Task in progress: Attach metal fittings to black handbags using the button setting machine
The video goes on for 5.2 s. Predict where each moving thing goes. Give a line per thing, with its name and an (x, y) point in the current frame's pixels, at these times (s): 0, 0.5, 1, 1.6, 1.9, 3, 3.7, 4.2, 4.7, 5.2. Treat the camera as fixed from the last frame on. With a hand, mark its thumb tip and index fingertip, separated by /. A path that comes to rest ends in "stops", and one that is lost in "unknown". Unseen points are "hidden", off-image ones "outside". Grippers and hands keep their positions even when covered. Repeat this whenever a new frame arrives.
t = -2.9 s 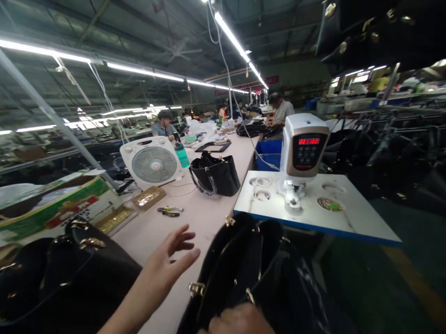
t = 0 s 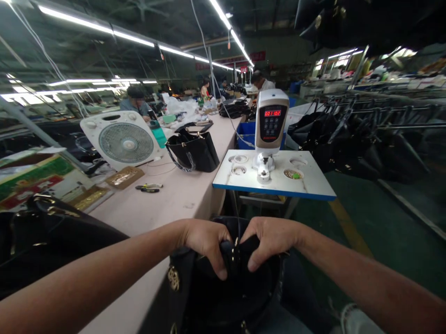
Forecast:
black handbag with gold fittings: (226, 283) (232, 280) (234, 266) (258, 253) (256, 243) (275, 267) (275, 254) (271, 234) (259, 205) (254, 199)
left hand: (221, 284)/(233, 274) (231, 271)/(242, 266) (223, 235)/(234, 210) (244, 221)/(258, 208) (242, 210)/(257, 197) unknown
right hand: (253, 277)/(244, 266) (242, 264)/(238, 250) (244, 252)/(247, 244) (271, 237)/(267, 236) (270, 231)/(266, 229) (279, 227)/(277, 225) (276, 215)/(277, 221) (270, 191)/(278, 202) (264, 169)/(271, 178) (264, 166)/(269, 176)

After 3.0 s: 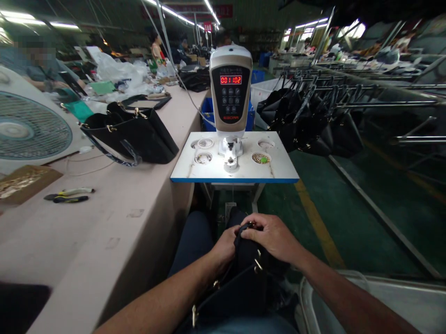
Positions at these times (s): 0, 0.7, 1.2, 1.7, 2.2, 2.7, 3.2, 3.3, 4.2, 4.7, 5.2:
black handbag with gold fittings: (238, 288) (240, 265) (235, 242) (222, 205) (218, 197) (218, 193) (221, 190) stops
right hand: (244, 233)/(241, 230) (241, 215)/(243, 221) (235, 187)/(243, 199) (228, 160)/(236, 170) (228, 155)/(234, 166) (228, 154)/(234, 162) (232, 153)/(234, 161) (233, 153)/(233, 160) (232, 154)/(230, 159) (234, 158)/(232, 162) (234, 159)/(234, 163)

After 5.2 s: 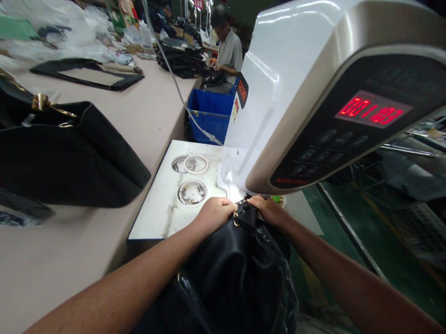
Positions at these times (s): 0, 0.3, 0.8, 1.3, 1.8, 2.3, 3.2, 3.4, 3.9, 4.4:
black handbag with gold fittings: (236, 276) (236, 281) (233, 280) (231, 275) (231, 275) outside outside outside outside outside
left hand: (236, 209)/(236, 216) (237, 217)/(235, 227) (233, 212)/(231, 223) (232, 211)/(231, 219) (232, 211)/(232, 218) (256, 261)/(256, 271) outside outside outside outside
right hand: (249, 207)/(247, 211) (249, 202)/(249, 212) (247, 199)/(246, 208) (249, 202)/(244, 208) (248, 199)/(244, 205) (262, 260)/(264, 263) outside outside outside outside

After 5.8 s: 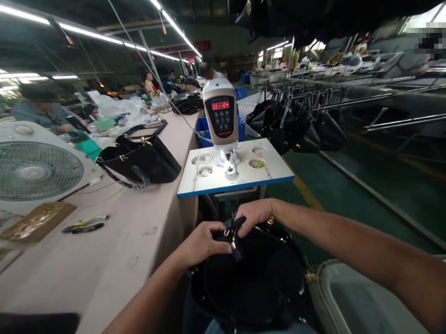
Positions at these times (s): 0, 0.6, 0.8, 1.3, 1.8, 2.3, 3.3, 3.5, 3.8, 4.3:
black handbag with gold fittings: (249, 278) (247, 265) (247, 263) (250, 262) (255, 259) (267, 249) (278, 247) (282, 247) (287, 246) (302, 262)
left hand: (234, 252)/(230, 243) (220, 219)/(216, 203) (223, 218)/(227, 214) (222, 232)/(233, 223) (233, 237)/(243, 238) (239, 233)/(247, 235) (257, 230)/(256, 225) (259, 234)/(259, 229) (265, 247)/(268, 236) (274, 261)/(276, 245)
right hand: (240, 240)/(237, 239) (234, 232)/(234, 232) (233, 232)/(233, 232) (236, 230)/(234, 231) (247, 236)/(238, 235) (258, 219)/(251, 216) (248, 208)/(235, 203) (250, 214)/(240, 208) (264, 221)/(253, 212) (251, 246)/(256, 249)

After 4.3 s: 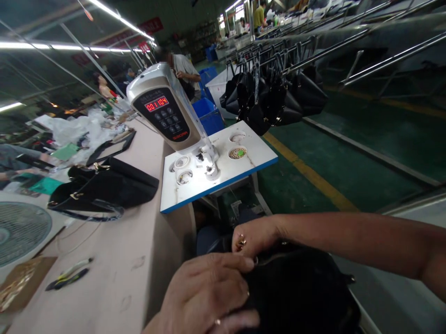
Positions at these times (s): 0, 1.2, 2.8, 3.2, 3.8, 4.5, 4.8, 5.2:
black handbag with gold fittings: (289, 289) (232, 274) hidden hidden (211, 323) (248, 267) (243, 263) (237, 252)
left hand: (249, 318)/(248, 296) (212, 237)/(207, 230) unknown
right hand: (233, 275)/(243, 268) (210, 263)/(219, 257) unknown

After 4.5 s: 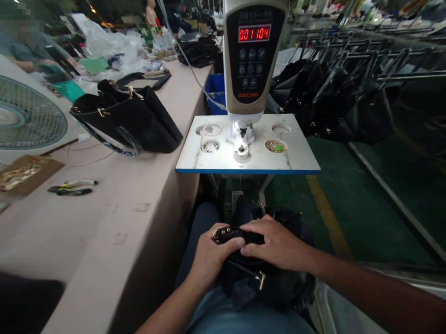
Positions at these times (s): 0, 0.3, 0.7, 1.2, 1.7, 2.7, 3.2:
black handbag with gold fittings: (263, 264) (258, 257) (255, 244) (255, 227) (254, 213) (250, 174) (248, 172)
left hand: (243, 240)/(234, 236) (232, 227)/(229, 230) (230, 215)/(228, 226) (236, 197)/(232, 201) (234, 175)/(236, 187) (233, 137)/(230, 151) (235, 137)/(231, 148)
right hand: (240, 252)/(239, 241) (235, 245)/(234, 235) (228, 239)/(233, 227) (237, 212)/(238, 207) (238, 195)/(245, 198) (235, 148)/(244, 158) (234, 148)/(247, 157)

